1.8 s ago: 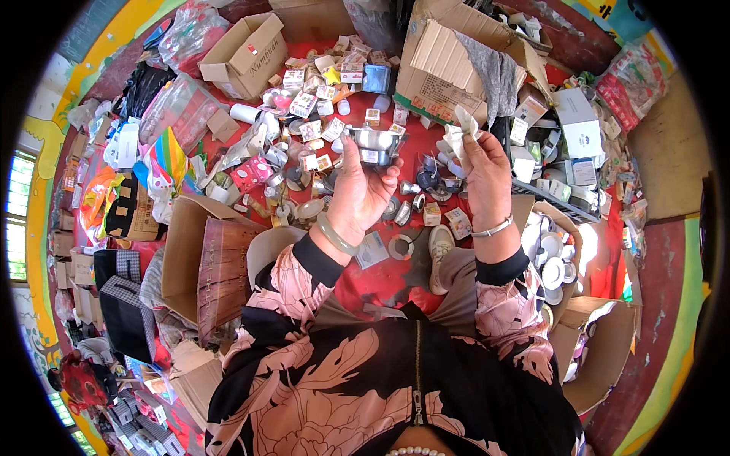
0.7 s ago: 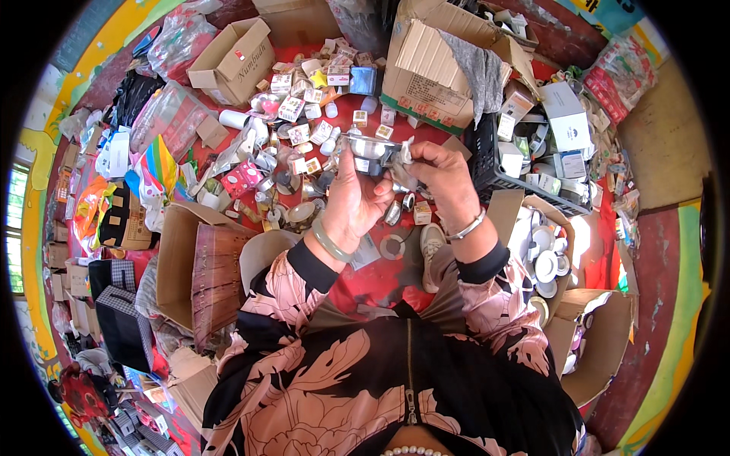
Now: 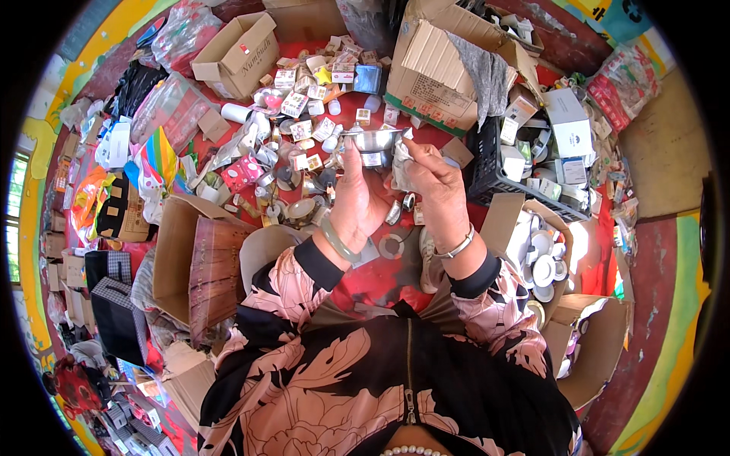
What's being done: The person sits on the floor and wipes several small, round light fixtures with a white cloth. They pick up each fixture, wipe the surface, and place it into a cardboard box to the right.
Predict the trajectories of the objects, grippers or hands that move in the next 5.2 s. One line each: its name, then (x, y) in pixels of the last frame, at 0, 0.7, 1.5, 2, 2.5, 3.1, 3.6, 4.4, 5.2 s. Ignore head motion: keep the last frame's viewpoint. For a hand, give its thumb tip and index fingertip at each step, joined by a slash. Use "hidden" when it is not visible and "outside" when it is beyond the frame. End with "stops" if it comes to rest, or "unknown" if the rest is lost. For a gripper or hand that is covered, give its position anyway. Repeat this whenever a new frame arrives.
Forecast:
white wiping cloth: (403, 168) (404, 171) (422, 150) (389, 154) (443, 155) (419, 172) (420, 176) (403, 168) (456, 130)
silver-rimmed round downlight with black back: (374, 148) (380, 148) (373, 145) (382, 149) (372, 139) (393, 151) (397, 156) (402, 158) (357, 149)
left hand: (343, 139)/(386, 140) (348, 140)/(389, 146) (352, 137)/(380, 144) (370, 145)/(382, 146) (384, 159)/(350, 124) (395, 175)/(380, 142) (397, 179)/(382, 150) (404, 188)/(398, 151) (323, 145)/(357, 124)
right hand: (409, 166)/(401, 145) (415, 169)/(405, 159) (435, 160)/(430, 144) (394, 179)/(387, 169) (456, 148)/(455, 137) (419, 169)/(423, 149) (418, 174)/(419, 169) (418, 170)/(411, 157) (470, 144)/(470, 119)

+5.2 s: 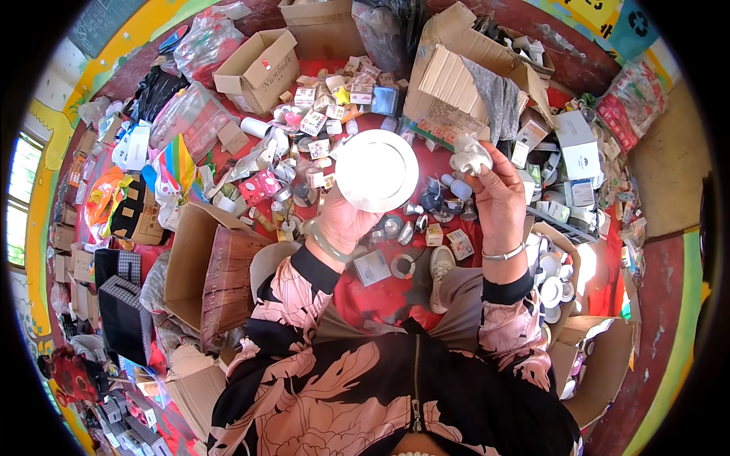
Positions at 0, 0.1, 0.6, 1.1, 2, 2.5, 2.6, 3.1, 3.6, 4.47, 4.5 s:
white wiping cloth: (469, 155) (463, 160) (399, 212) (485, 255) (544, 287) (523, 254) (524, 254) (524, 254) hidden hidden hidden
silver-rimmed round downlight with black back: (376, 171) (384, 175) (405, 180) (355, 155) (558, 263) (535, 234) (535, 232) (529, 233) (538, 229) (549, 243) (549, 243)
left hand: (344, 165)/(377, 147) (356, 168)/(384, 151) (376, 174)/(403, 167) (334, 156)/(365, 142) (395, 200)/(395, 221) (376, 198)/(378, 213) (378, 199)/(380, 215) (378, 201)/(380, 217) (372, 202)/(374, 217) stops
right hand: (481, 168)/(482, 145) (473, 174)/(477, 151) (422, 219)/(411, 210) (457, 215)/(450, 216) (556, 275)/(554, 276) (533, 243)/(532, 244) (533, 246)/(532, 245) (528, 247)/(537, 251) (529, 230)/(551, 227) (543, 252)/(561, 231) (543, 253)/(561, 232)

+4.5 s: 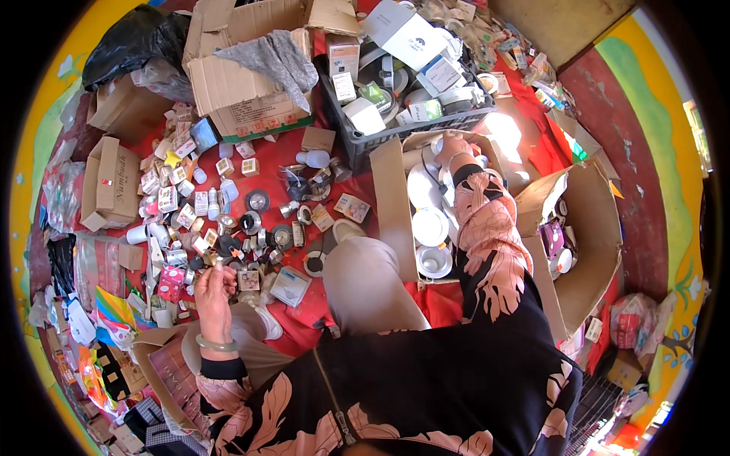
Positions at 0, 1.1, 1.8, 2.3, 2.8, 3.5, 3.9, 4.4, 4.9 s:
white wiping cloth: hidden hidden hidden hidden hidden (385, 184) (310, 320) (306, 306) hidden
left hand: (214, 266)/(226, 274) (214, 268)/(226, 277) (217, 267)/(228, 276) (219, 267)/(231, 275) (220, 271)/(232, 280) (138, 305)/(147, 301) (126, 292)/(130, 289) (250, 273)/(246, 280) (231, 286)/(239, 290)
right hand: (439, 160)/(446, 126) (466, 173)/(473, 174) (476, 168)/(476, 176) (450, 156)/(454, 142) (443, 174)/(445, 150) (369, 159)/(368, 159) (295, 304)/(288, 303) (309, 301)/(308, 300) (297, 302)/(290, 302)

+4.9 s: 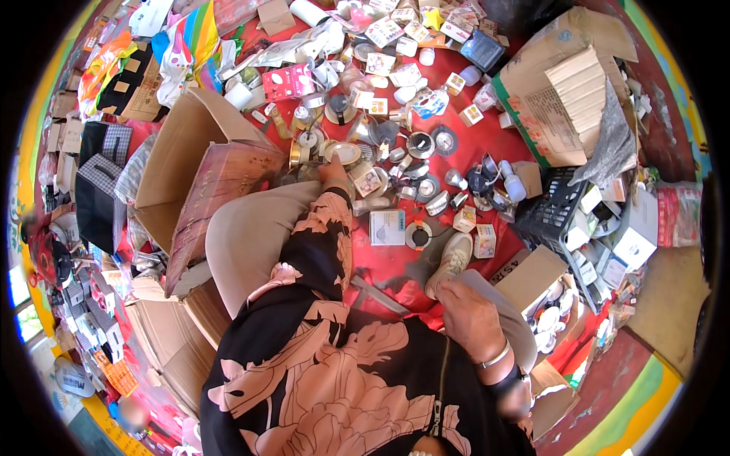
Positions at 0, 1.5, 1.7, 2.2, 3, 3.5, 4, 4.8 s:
white wiping cloth: hidden hidden hidden (440, 311) (615, 293) (557, 244) (584, 258) (522, 296)
white cone downlight with black ribbed back and wire: (340, 108) (340, 108) (340, 102) (333, 112) (522, 228) (509, 234) (511, 250) (506, 255)
left hand: (338, 157)/(337, 166) (349, 120)/(332, 114) (350, 108)/(337, 97) (328, 107)/(329, 102) (524, 196)/(547, 196) (517, 212)/(526, 197) (504, 258)/(531, 221) (510, 252)/(530, 231)
right hand: (449, 306)/(445, 301) (454, 303)/(449, 290) (456, 301)/(450, 286) (452, 299)/(446, 288) (611, 304)/(628, 295) (530, 278)/(549, 270) (574, 271)/(594, 262) (527, 292)/(541, 289)

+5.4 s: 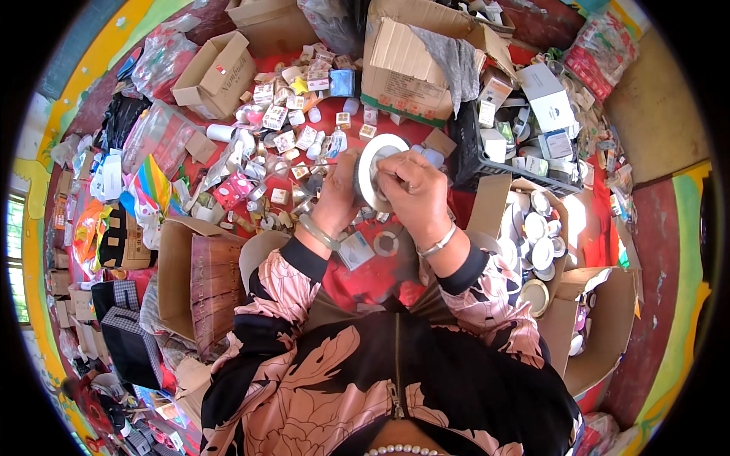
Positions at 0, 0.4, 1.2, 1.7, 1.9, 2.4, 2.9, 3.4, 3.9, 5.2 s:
white wiping cloth: (380, 182) (379, 203) (405, 157) (392, 160) (378, 194) (404, 176) (391, 141) (364, 150) (434, 161) (401, 175)
white cone downlight with black ribbed back and wire: (380, 172) (374, 178) (358, 167) (370, 176) (368, 176) (380, 168) (369, 168) (359, 162) (363, 163) (371, 166)
left hand: (351, 150)/(370, 154) (346, 151)/(365, 154) (330, 151)/(354, 140) (356, 162)/(363, 154) (349, 155)/(356, 151) (348, 155)/(353, 148) (356, 157)/(355, 148) (338, 148)/(338, 143) (343, 154)/(340, 142) (372, 173)/(365, 153)
right hand: (384, 174)/(382, 168) (385, 190)/(385, 185) (428, 170)/(421, 154) (396, 192)/(391, 176) (389, 197)/(379, 189) (409, 157)/(392, 156) (391, 178)/(383, 155) (379, 196)/(368, 173) (445, 142)/(441, 132) (401, 170)/(399, 172)

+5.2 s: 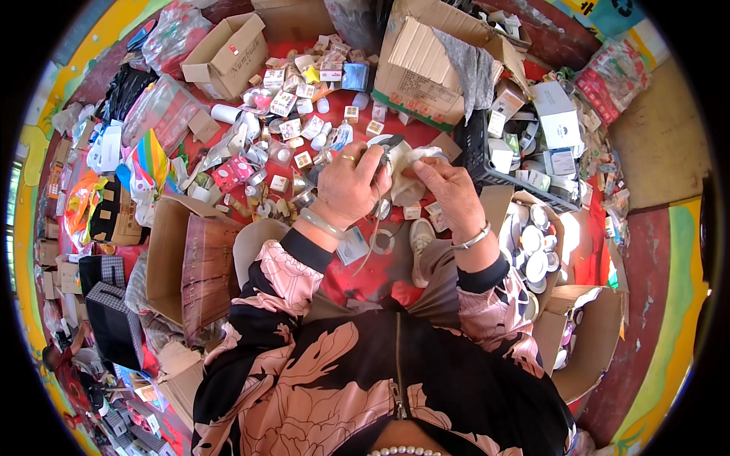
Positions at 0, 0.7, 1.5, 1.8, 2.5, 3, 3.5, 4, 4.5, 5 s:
white wiping cloth: (413, 174) (415, 193) (398, 171) (408, 167) (408, 172) (410, 159) (408, 163) (429, 174) (410, 179) (430, 148)
white cone downlight with black ribbed back and wire: (384, 162) (394, 173) (388, 155) (395, 151) (401, 162) (402, 167) (375, 149) (411, 156) (391, 156) (404, 166)
left hand: (385, 169)/(381, 149) (396, 189)/(399, 167) (363, 138)/(362, 131) (375, 144)/(372, 135) (387, 165)/(386, 146) (395, 171)/(393, 151) (358, 140)/(350, 128) (403, 185)/(397, 140) (391, 170)/(373, 138) (409, 184)/(389, 151)
right hand: (414, 170)/(410, 171) (417, 167)/(414, 172) (394, 176)/(395, 177) (406, 168)/(403, 171) (410, 158)/(402, 152) (419, 150)/(418, 155) (417, 155)/(417, 146) (436, 152)/(434, 138) (408, 168)/(402, 153) (443, 141)/(440, 160)

